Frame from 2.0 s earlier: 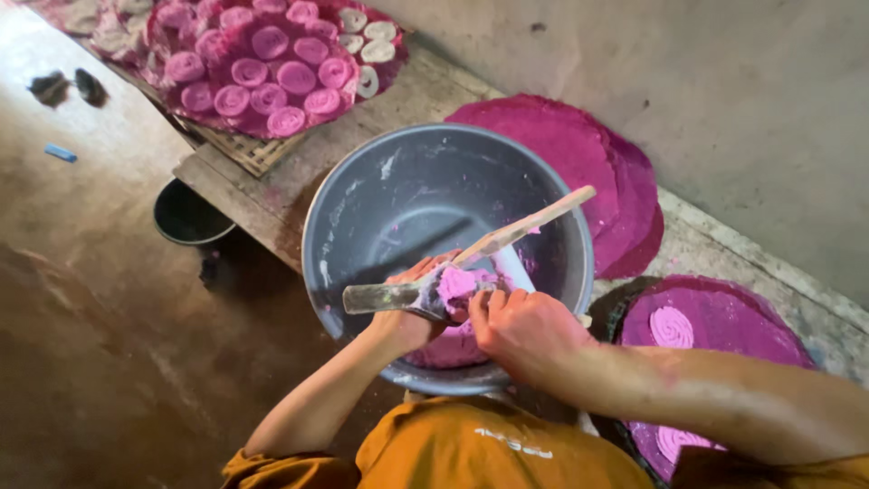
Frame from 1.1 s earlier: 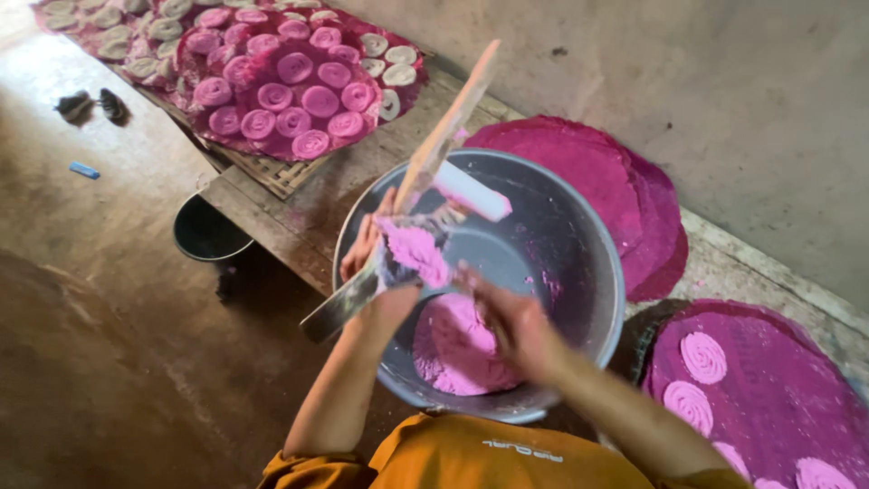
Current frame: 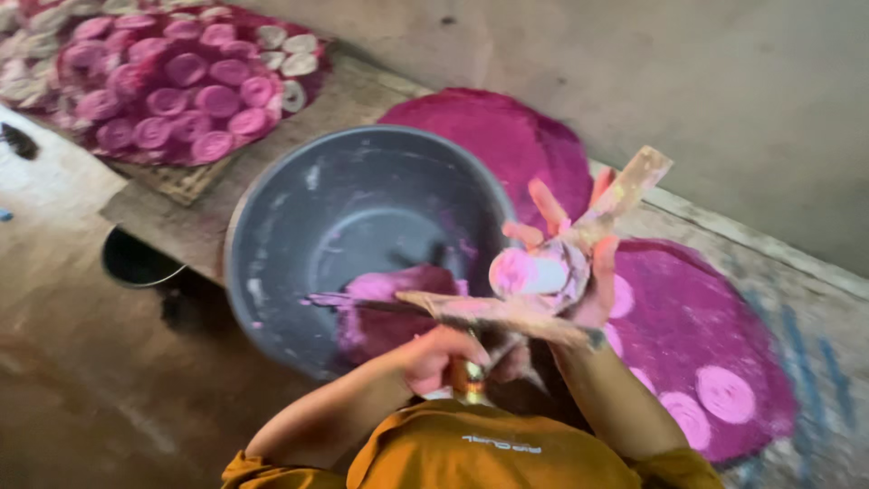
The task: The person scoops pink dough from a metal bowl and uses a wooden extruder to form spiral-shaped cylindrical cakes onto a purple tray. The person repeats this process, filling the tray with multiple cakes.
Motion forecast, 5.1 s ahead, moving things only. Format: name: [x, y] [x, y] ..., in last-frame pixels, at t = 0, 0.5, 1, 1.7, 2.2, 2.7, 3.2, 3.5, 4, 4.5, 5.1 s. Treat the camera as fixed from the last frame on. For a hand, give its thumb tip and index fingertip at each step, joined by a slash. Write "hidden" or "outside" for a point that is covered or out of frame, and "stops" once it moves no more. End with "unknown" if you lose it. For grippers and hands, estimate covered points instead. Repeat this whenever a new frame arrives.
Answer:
wooden dough extruder with plunger: [523, 296] [742, 475] [815, 400] [731, 356] [763, 346] [764, 340] [768, 344] [736, 334] [810, 365] [862, 401] outside
left hand: [477, 356]/[505, 340] outside/[732, 449] [795, 419]/[835, 344] [640, 264]/[663, 275] [658, 252]/[686, 265] [656, 244]/[686, 256] [663, 243]/[691, 255] [643, 230]/[671, 246] [718, 258]/[761, 273] [730, 388]/[734, 391] [653, 340]/[655, 335]
right hand: [630, 248]/[604, 182] outside outside [780, 392]/[773, 437] [822, 387]/[814, 430] [829, 380]/[816, 424] [835, 386]/[818, 428] [795, 377]/[782, 420] outside/[866, 461] outside outside

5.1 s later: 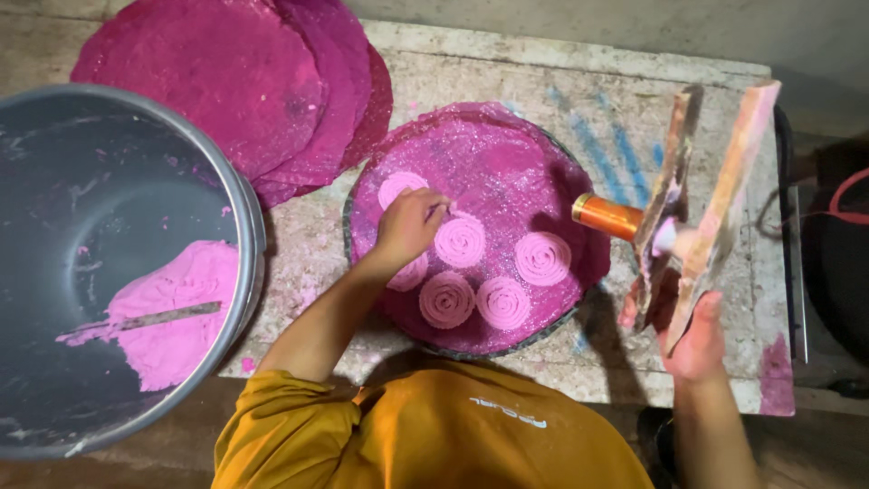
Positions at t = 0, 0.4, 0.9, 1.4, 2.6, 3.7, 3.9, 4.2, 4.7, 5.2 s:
wooden dough extruder with plunger: [675, 238] [672, 242] [661, 235] [549, 217] [528, 174] [553, 168] [585, 137] [613, 127] [712, 119] [715, 201]
left hand: [441, 210]/[445, 202] [421, 231]/[431, 220] [420, 231]/[430, 219] [436, 91]/[481, 106] [400, 70]/[437, 97] [422, 66]/[456, 91] [460, 31]/[491, 55] [545, 130]/[560, 127] [584, 152]/[589, 151] [512, 155]/[514, 144]
right hand: [723, 296]/[639, 284] [718, 305]/[640, 279] [704, 296]/[627, 281] [605, 232]/[587, 273] [585, 193]/[589, 234] [611, 187]/[615, 231] [644, 162]/[650, 201] [674, 168]/[668, 208] [769, 171]/[719, 196] [738, 261]/[676, 256]

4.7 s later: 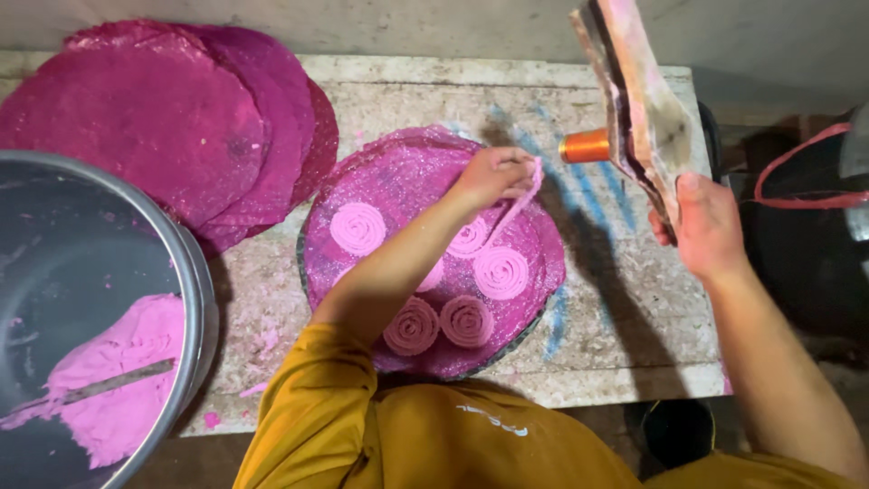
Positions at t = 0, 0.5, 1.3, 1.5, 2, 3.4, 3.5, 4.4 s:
wooden dough extruder with plunger: [638, 129] [654, 203] [644, 238] [643, 239] [608, 213] outside outside outside
left hand: [529, 167]/[535, 165] [463, 175]/[463, 163] [440, 204]/[437, 188] [417, 203]/[417, 185] [126, 353]/[93, 339] [62, 449]/[93, 425] [62, 450]/[90, 428] [36, 473]/[69, 451]
right hand: [694, 175]/[655, 200] [681, 259]/[627, 258] [661, 291]/[610, 286] [659, 293]/[611, 287] [625, 280]/[582, 267] [432, 206]/[421, 197] [421, 200]/[403, 186] outside

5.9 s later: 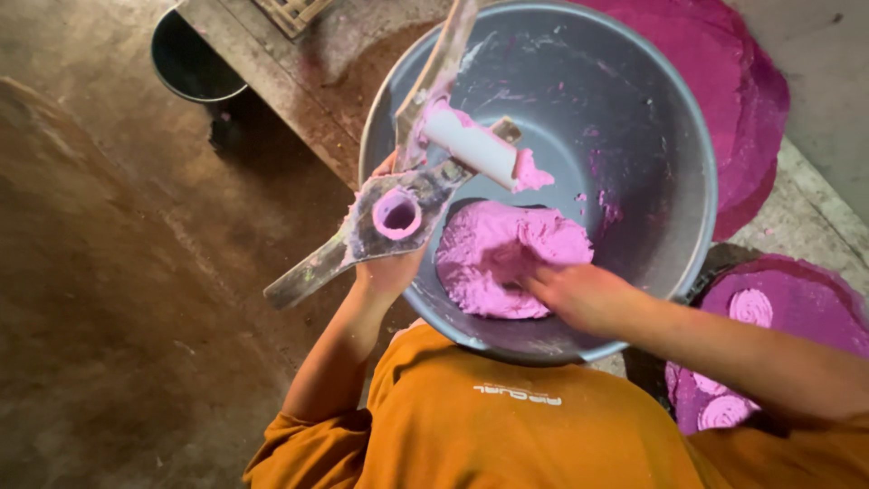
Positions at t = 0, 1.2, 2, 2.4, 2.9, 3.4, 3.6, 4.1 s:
wooden dough extruder with plunger: [407, 190] [511, 202] [468, 190] [497, 194] [444, 106] [415, 77] [420, 82] [843, 430]
flat wooden scooping stick: [523, 278] [621, 258] [591, 215] [597, 237] [519, 226] [513, 223] [509, 252] hidden
left hand: [442, 205]/[419, 173] [515, 242]/[524, 188] [479, 203]/[472, 137] [507, 203]/[504, 148] [468, 134]/[457, 91] [440, 115]/[376, 44] [436, 153]/[431, 107] [726, 434]/[743, 413]
right hand: [558, 302]/[525, 276] [585, 273]/[586, 256] [722, 293]/[682, 249] [561, 250]/[562, 236] [543, 250]/[532, 204] [545, 251]/[528, 217] [544, 276]/[523, 235] outside

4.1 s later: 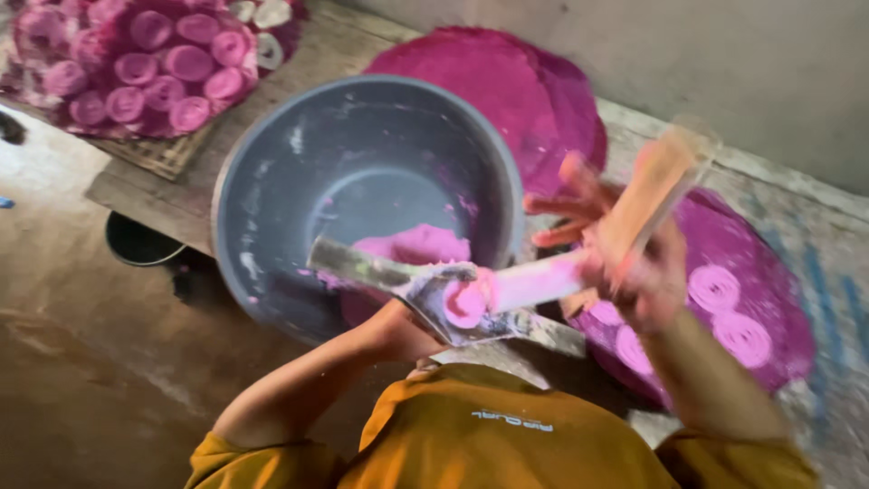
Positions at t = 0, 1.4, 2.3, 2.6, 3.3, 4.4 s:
wooden dough extruder with plunger: [523, 283] outside [708, 311] [699, 313] [685, 276] [708, 278]
round purple-lined tray: [693, 299] [646, 284] stops
left hand: [489, 333]/[491, 310] [588, 211]/[582, 208] [637, 245]/[637, 217] [651, 225]/[671, 212] [604, 187]/[626, 195] [622, 182]/[646, 192]
right hand: [619, 264]/[586, 172] [867, 456]/[833, 406] [797, 380]/[711, 359] [771, 355]/[732, 373] [741, 315]/[714, 351] [767, 313]/[743, 356]

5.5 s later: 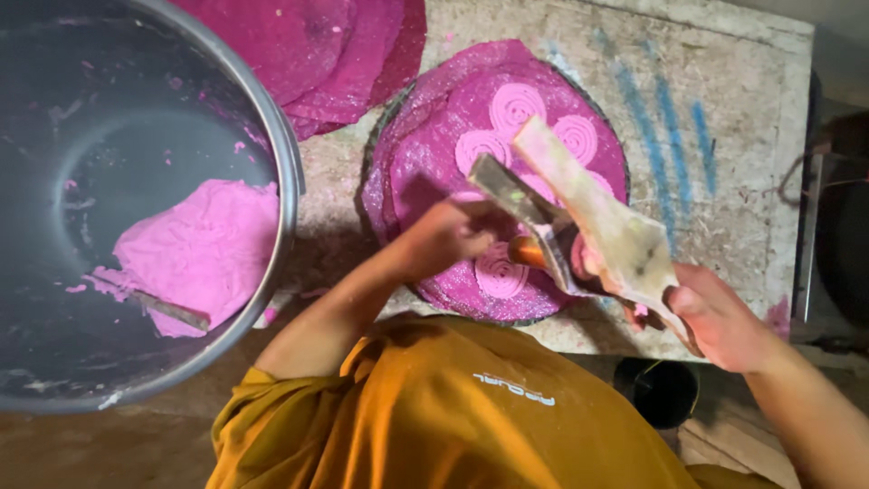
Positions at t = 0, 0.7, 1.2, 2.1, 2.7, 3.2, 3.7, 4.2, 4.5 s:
wooden dough extruder with plunger: [595, 247] [682, 239] [707, 262] [701, 263] [703, 268] [708, 266] [693, 261] [705, 255] [660, 219]
left hand: [497, 235]/[505, 221] [506, 273]/[519, 274] [509, 275]/[505, 275] [492, 198]/[504, 185] [508, 192]/[511, 186] [500, 188]/[499, 177] [497, 182]/[502, 169] [194, 166]/[217, 126] [313, 205]/[316, 164]
right hand: [680, 292]/[620, 295] [744, 311]/[672, 272] [760, 332]/[669, 291] [736, 336]/[651, 286] [735, 334]/[651, 288] [735, 338]/[656, 284] [724, 328]/[655, 275] [726, 324]/[649, 276] [704, 285]/[638, 253]

